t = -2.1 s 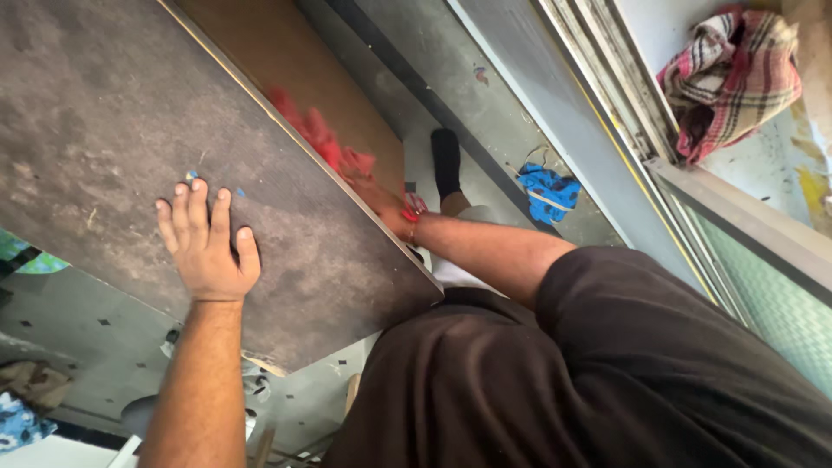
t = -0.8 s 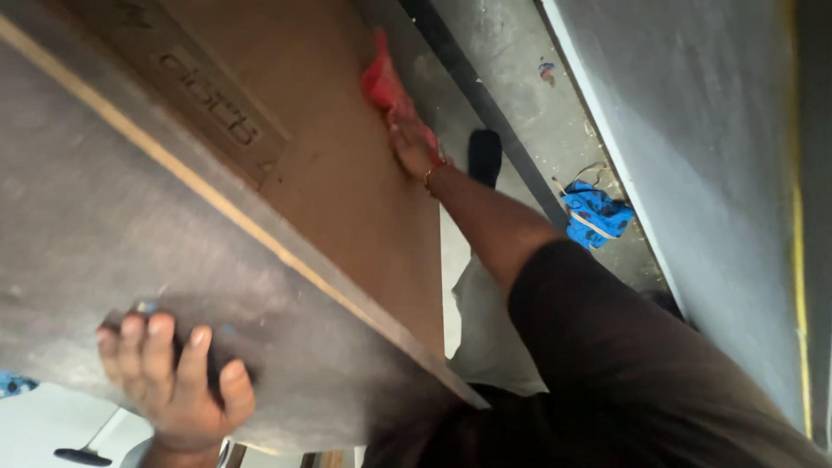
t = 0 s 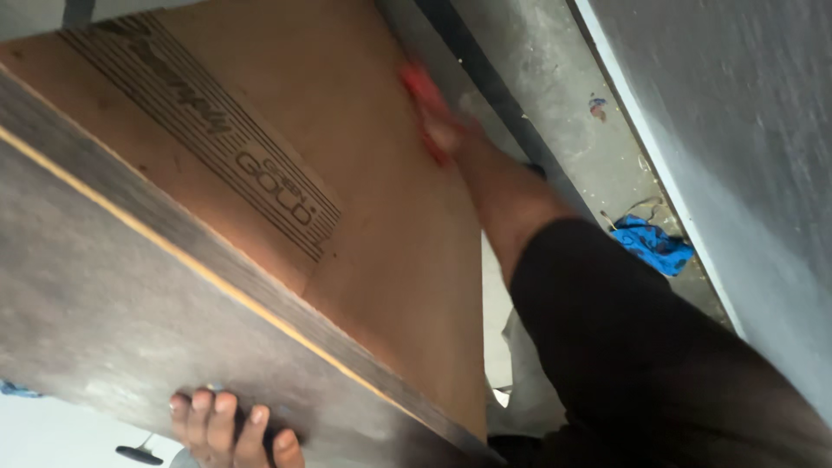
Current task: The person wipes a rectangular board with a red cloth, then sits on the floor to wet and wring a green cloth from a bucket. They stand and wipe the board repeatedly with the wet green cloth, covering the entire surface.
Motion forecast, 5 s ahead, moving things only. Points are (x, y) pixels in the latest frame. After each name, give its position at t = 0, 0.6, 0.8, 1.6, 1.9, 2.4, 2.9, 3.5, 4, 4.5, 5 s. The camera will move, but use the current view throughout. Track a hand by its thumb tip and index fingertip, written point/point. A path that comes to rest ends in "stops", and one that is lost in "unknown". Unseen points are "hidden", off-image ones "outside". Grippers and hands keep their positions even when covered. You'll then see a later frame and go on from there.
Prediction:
red cloth: (424, 101) outside (382, 312) outside outside outside outside outside outside outside outside
left hand: (279, 437)/(257, 400) outside outside outside (227, 446)/(214, 422) outside outside outside outside outside outside
right hand: (415, 87)/(417, 72) outside (389, 334)/(364, 274) outside outside outside outside outside (265, 454)/(288, 430) (230, 438)/(230, 431) (205, 457)/(223, 439)

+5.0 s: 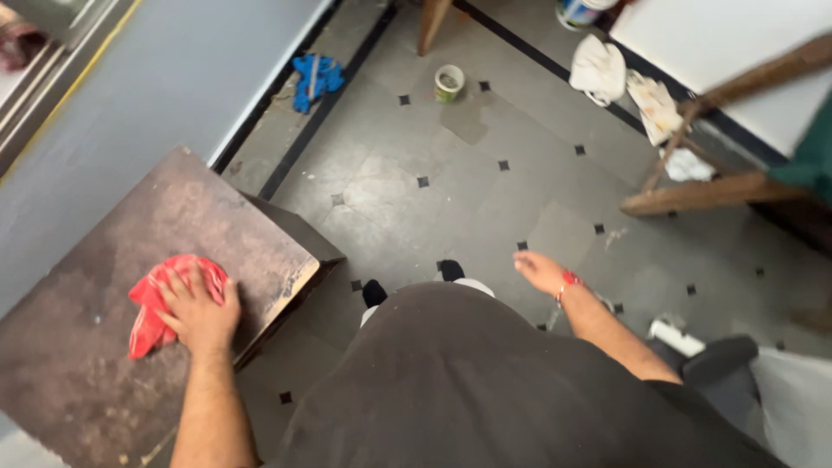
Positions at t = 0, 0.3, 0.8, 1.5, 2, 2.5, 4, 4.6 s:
red cloth: (169, 296) (154, 308) (206, 258) hidden hidden hidden hidden hidden
white plastic bucket: (584, 9) (584, 9) (584, 9) (584, 9) (584, 9) (584, 9) outside outside
green checked cloth: (449, 81) (449, 81) (449, 81) (449, 81) (449, 81) (449, 81) (449, 81) (468, 29)
left hand: (231, 283)/(187, 265) (213, 292)/(182, 276) (278, 214)/(249, 204) (420, 141)/(425, 134) (503, 13)/(494, 24) (515, 43)/(513, 54) (476, 56)/(473, 62) (468, 59)/(459, 63)
right hand: (514, 264)/(513, 255) (520, 290)/(520, 283) (563, 271)/(563, 272) (624, 125)/(627, 128) (659, 11)/(659, 15) outside outside outside

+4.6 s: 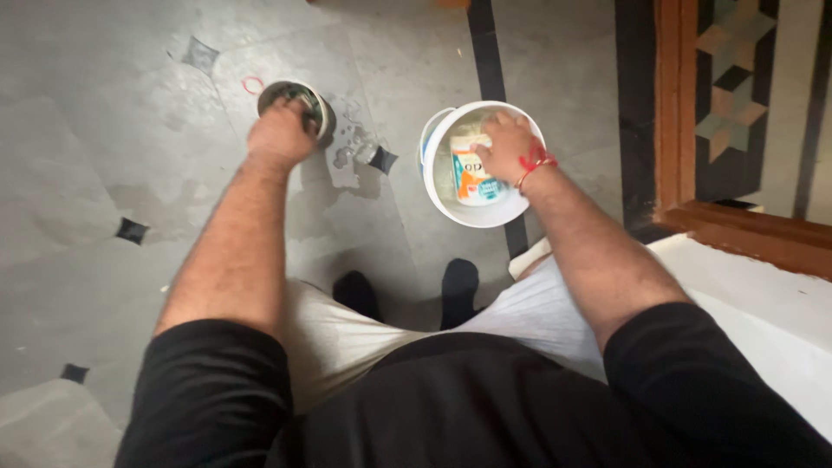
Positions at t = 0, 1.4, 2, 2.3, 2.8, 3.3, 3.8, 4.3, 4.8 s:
small orange and teal paint tub: (477, 166) (567, 171) (554, 171) (545, 179) (567, 164) (591, 153) (621, 104) (581, 126) (492, 171)
green checked cloth: (299, 107) (315, 111) (304, 107) (301, 105) (293, 100) (299, 95) (310, 99) (329, 100) (354, 93)
left hand: (311, 125)/(300, 110) (304, 116)/(294, 104) (289, 111)/(276, 101) (293, 105)/(277, 95) (286, 102)/(271, 97) (291, 100)/(278, 97) (299, 106)/(285, 100) (297, 115)/(282, 108) (287, 114)/(271, 110)
right hand: (471, 148)/(479, 129) (580, 104)/(562, 120) (574, 111)/(559, 123) (563, 119)/(550, 129) (562, 109)/(548, 126) (600, 103)/(592, 107) (662, 81)/(658, 98) (598, 77)/(605, 73) (265, 67)/(258, 82)

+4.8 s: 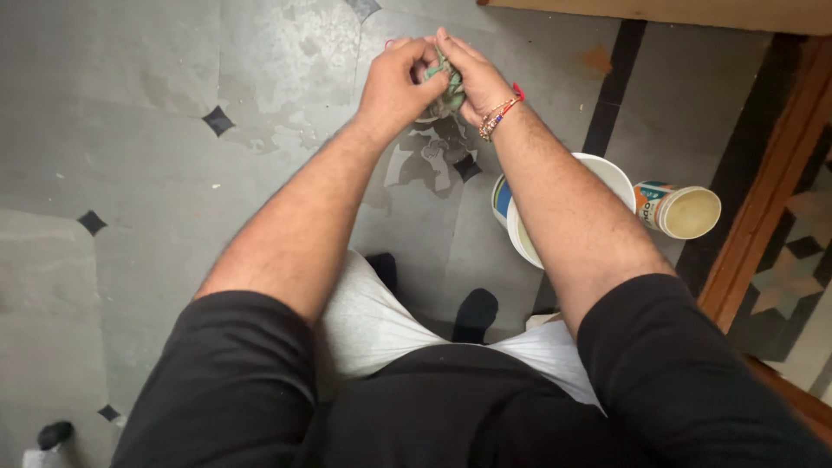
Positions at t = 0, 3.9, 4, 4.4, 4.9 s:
green checked cloth: (445, 86) hidden (448, 113) (545, 229) (505, 230)

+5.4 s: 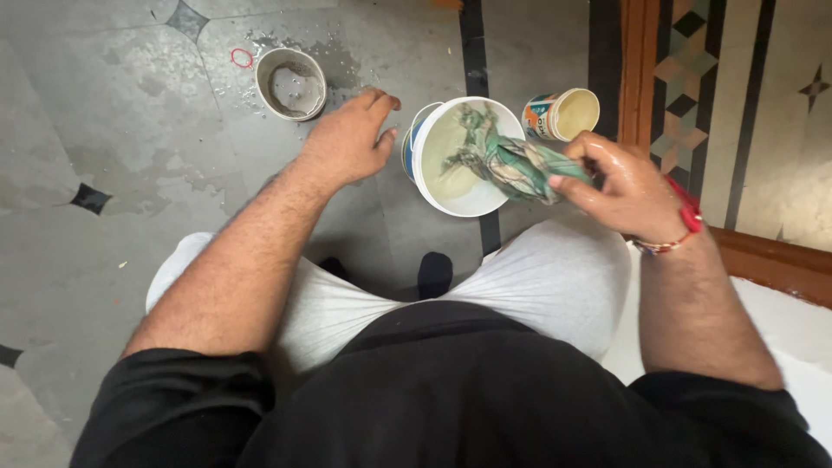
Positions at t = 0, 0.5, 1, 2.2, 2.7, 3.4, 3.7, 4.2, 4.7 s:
green checked cloth: (510, 161) (449, 137) (488, 159) (514, 161) (480, 155) (488, 150) (579, 175) (450, 155) (455, 161)
left hand: (391, 136)/(395, 106) (397, 133)/(399, 104) (406, 134)/(408, 107) (418, 133)/(420, 107) (417, 140)/(420, 119) (417, 135)/(418, 112) (431, 141)/(432, 118) (417, 142)/(416, 118) (400, 143)/(403, 119)
right hand: (555, 185)/(566, 176) (439, 166)/(435, 154) (543, 180)/(535, 171) (578, 185)/(570, 174) (524, 174)/(516, 161) (535, 160)/(526, 151) (695, 211)/(693, 195) (463, 175)/(458, 153) (467, 162)/(464, 153)

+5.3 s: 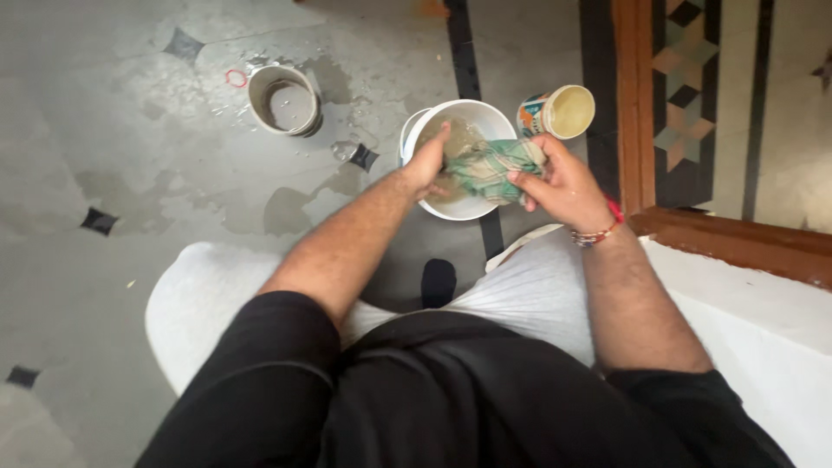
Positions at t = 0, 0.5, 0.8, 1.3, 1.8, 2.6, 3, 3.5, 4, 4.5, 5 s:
green checked cloth: (491, 169) (457, 175) (451, 183) (457, 180) (466, 162) (462, 178) (459, 190) (472, 149) (464, 179) (485, 187) (505, 170)
left hand: (447, 124)/(460, 138) (458, 132)/(461, 139) (445, 133)/(442, 143) (456, 133)/(447, 141) (456, 189)/(456, 143) (451, 166)/(453, 161) (451, 177)/(466, 164) (472, 174)/(467, 151) (458, 166)/(461, 162) (505, 159)/(496, 160) (531, 144)/(513, 149)
right hand: (509, 174)/(514, 154) (467, 138)/(462, 136) (459, 133)/(452, 145) (461, 127)/(454, 141) (452, 183)/(461, 141) (453, 196)/(456, 201) (454, 206)/(455, 210) (468, 192)/(489, 128) (463, 192)/(471, 183) (474, 217)/(476, 220) (504, 206)/(500, 212)

